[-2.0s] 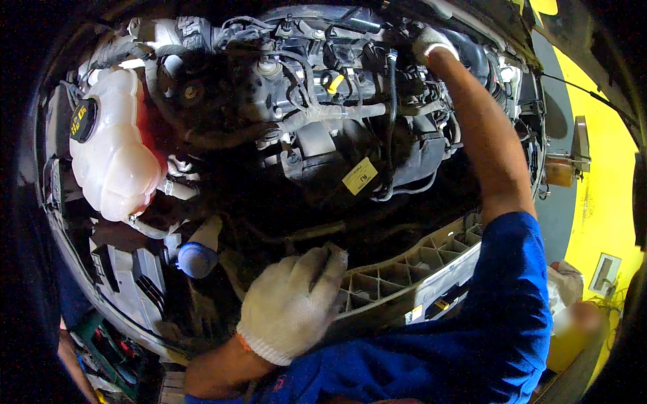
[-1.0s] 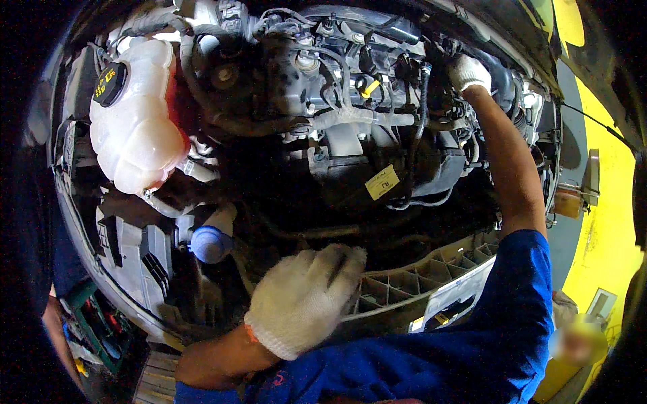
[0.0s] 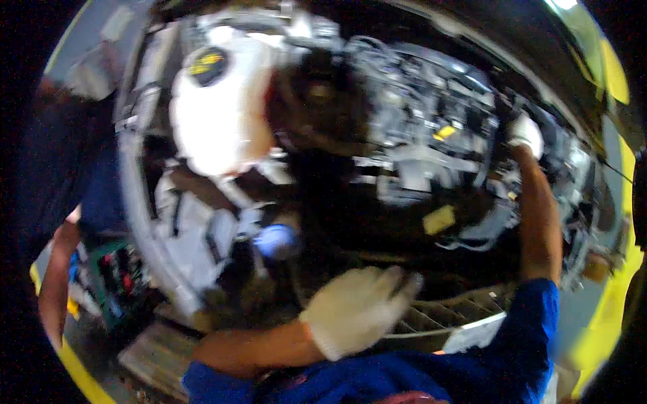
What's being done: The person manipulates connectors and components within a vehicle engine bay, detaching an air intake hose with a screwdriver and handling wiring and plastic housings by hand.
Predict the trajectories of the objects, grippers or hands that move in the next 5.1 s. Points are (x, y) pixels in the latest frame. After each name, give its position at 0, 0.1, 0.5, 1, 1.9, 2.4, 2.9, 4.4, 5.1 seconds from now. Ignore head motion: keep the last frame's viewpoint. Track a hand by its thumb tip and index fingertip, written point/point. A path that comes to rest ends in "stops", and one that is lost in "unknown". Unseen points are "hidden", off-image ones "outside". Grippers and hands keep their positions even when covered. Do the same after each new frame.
small metal hand tool: hidden hidden hidden (451, 344) (257, 379) outside hidden hidden hidden
left hand: (397, 314)/(419, 278) (392, 307)/(409, 272) (381, 296)/(404, 258) (441, 367)/(458, 333) (258, 379)/(262, 373) outside outside (378, 78)/(362, 67) (382, 79)/(370, 60)
right hand: (512, 122)/(518, 123) (496, 109)/(501, 109) (518, 124)/(525, 129) (467, 339)/(448, 335) outside (319, 378)/(320, 365) (321, 394)/(324, 381) (483, 306)/(490, 297) (484, 307)/(491, 297)

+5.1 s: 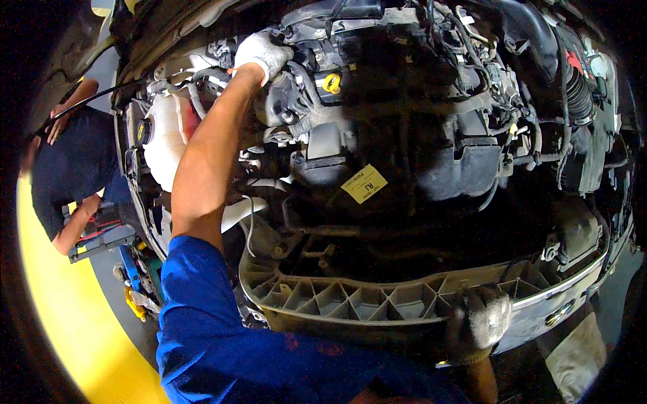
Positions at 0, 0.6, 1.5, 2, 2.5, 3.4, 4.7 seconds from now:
left hand: (289, 51)/(278, 39) (283, 54)/(276, 50) (279, 52)/(281, 47) (281, 45)/(279, 41) (280, 43)/(277, 41) (283, 51)/(277, 47) (339, 155)/(338, 135)
right hand: (463, 303)/(470, 291) (460, 309)/(467, 290) (448, 312)/(459, 297) (450, 309)/(464, 291) (458, 304)/(465, 291) (448, 305)/(463, 303) (450, 22)/(439, 15)

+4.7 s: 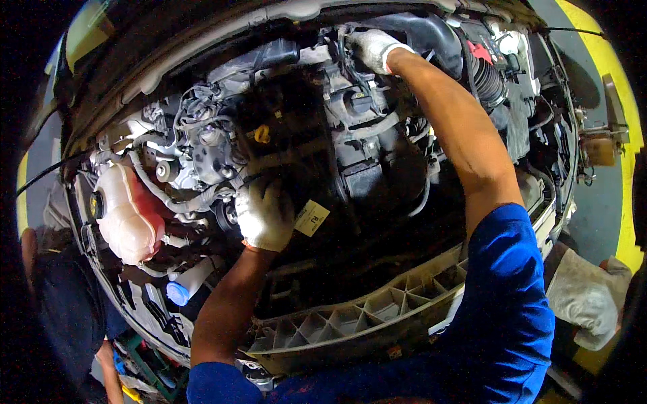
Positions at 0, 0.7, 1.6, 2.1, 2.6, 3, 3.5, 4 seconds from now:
left hand: (281, 197)/(276, 179) (280, 196)/(276, 179) (283, 199)/(277, 184) (340, 189)/(334, 177) (301, 255)/(272, 236) (305, 325)/(290, 324) (303, 326)/(290, 327) (305, 330)/(296, 325)
right hand: (361, 49)/(351, 45) (353, 50)/(353, 41) (353, 53)/(351, 49) (366, 59)/(365, 51) (347, 42)/(348, 30) (348, 43)/(351, 28) (352, 48)/(351, 29) (493, 205)/(487, 182)

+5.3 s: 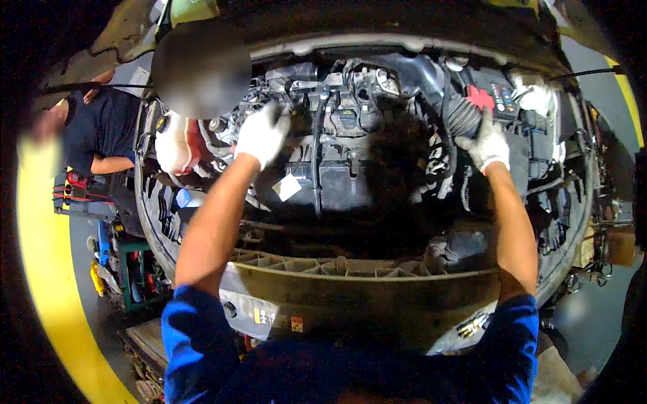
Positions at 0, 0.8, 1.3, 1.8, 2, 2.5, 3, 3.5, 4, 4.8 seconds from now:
black air intake hose: (409, 71) (416, 72) (411, 66) (408, 70) (410, 69) (407, 68) (395, 67) (364, 59) (350, 62) (345, 64)
left hand: (286, 113)/(279, 108) (311, 54)/(308, 49) (321, 51)/(310, 49) (311, 55)/(302, 54) (317, 55)/(309, 56) (313, 61)/(305, 71) (321, 67)/(313, 68) (321, 79)/(324, 68) (318, 81)/(317, 69) (318, 82)/(318, 73)
right hand: (462, 139)/(488, 106) (466, 135)/(487, 115) (486, 126)/(490, 114) (488, 120)/(488, 112) (489, 123)/(491, 116) (485, 122)/(487, 113) (460, 114)/(470, 98) (341, 84)/(351, 64) (342, 84)/(340, 70) (344, 81)/(352, 67)

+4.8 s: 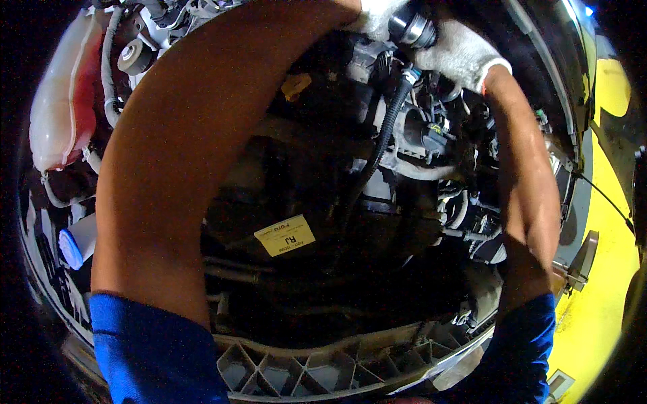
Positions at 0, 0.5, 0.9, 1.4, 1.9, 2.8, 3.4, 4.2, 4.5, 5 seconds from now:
black air intake hose: (430, 32) (496, 80) (484, 74) (476, 68) (466, 67) (450, 72) (519, 120) (516, 136) (508, 118) (512, 118)
left hand: (382, 36)/(383, 19) (391, 28)/(384, 11) (349, 21)/(337, 9) (376, 37)/(354, 19) (324, 16)/(316, 4) (331, 11)/outside (482, 189)/(504, 161) (485, 201)/(498, 177) (475, 188)/(493, 162) (477, 184)/(489, 164)
right hand: (426, 61)/(435, 43) (414, 53)/(425, 41) (517, 169)/(529, 150) (507, 155)/(516, 129) (516, 170)/(519, 147) (502, 196)/(513, 161) (498, 234)/(515, 219) (497, 235)/(505, 227) stops

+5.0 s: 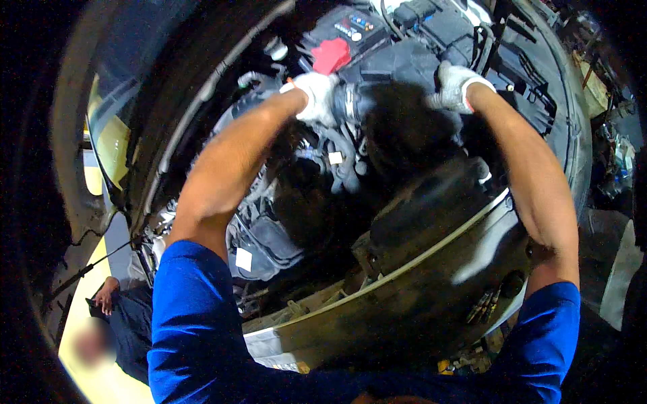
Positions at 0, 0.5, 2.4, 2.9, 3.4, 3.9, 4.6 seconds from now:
black air intake hose: (248, 104) (245, 118) (236, 122) stops
left hand: (330, 123)/(332, 94) (325, 114)/(321, 106) (267, 330)/(258, 321) (268, 331)/(256, 322) (268, 334)/(259, 322) stops
right hand: (430, 106)/(447, 75) (428, 106)/(441, 65) (205, 75)/(212, 56) (262, 115)/(273, 106) (278, 118)/(287, 110) (280, 117)/(289, 111) (282, 122)/(289, 109)

